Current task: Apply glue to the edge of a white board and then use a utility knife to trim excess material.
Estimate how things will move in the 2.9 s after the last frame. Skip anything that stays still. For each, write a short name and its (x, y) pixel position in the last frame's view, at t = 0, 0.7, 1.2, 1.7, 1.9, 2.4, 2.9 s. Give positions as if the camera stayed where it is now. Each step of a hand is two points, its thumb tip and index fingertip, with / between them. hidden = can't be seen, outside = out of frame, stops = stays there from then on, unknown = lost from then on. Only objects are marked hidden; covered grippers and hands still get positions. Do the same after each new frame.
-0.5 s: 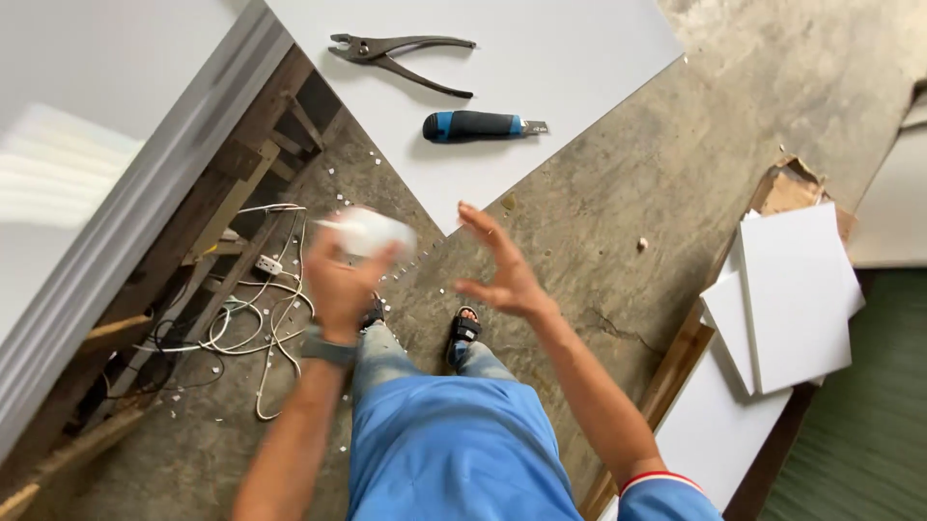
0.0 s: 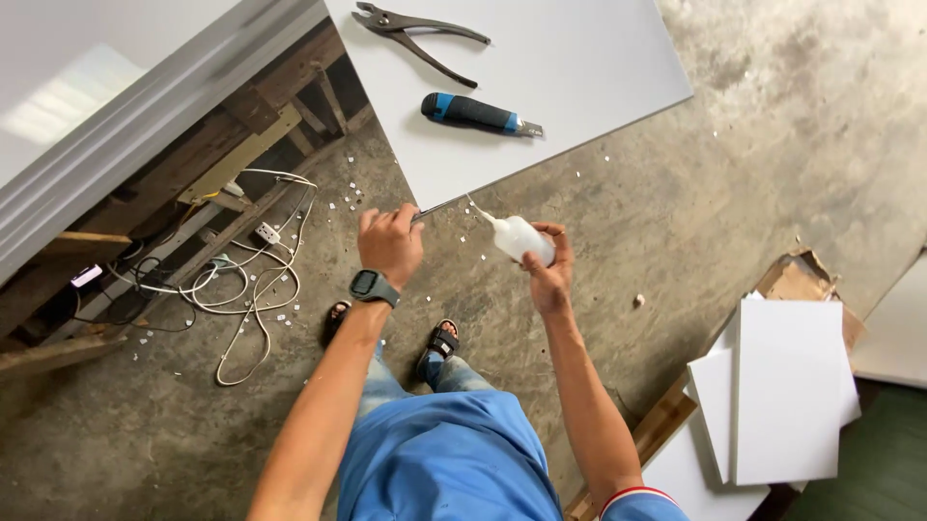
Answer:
left hand: (419, 222)/(417, 213) (420, 217)/(418, 208) (421, 216)/(420, 209) (421, 216)/(419, 209) (421, 216)/(418, 206) (423, 210)/(413, 181) (427, 205)/(422, 188)
right hand: (525, 250)/(536, 227) (520, 220)/(525, 221) (518, 215)/(523, 219) (519, 214)/(524, 218) (523, 216)/(525, 220) (533, 218)/(530, 222) (539, 220)/(533, 220)

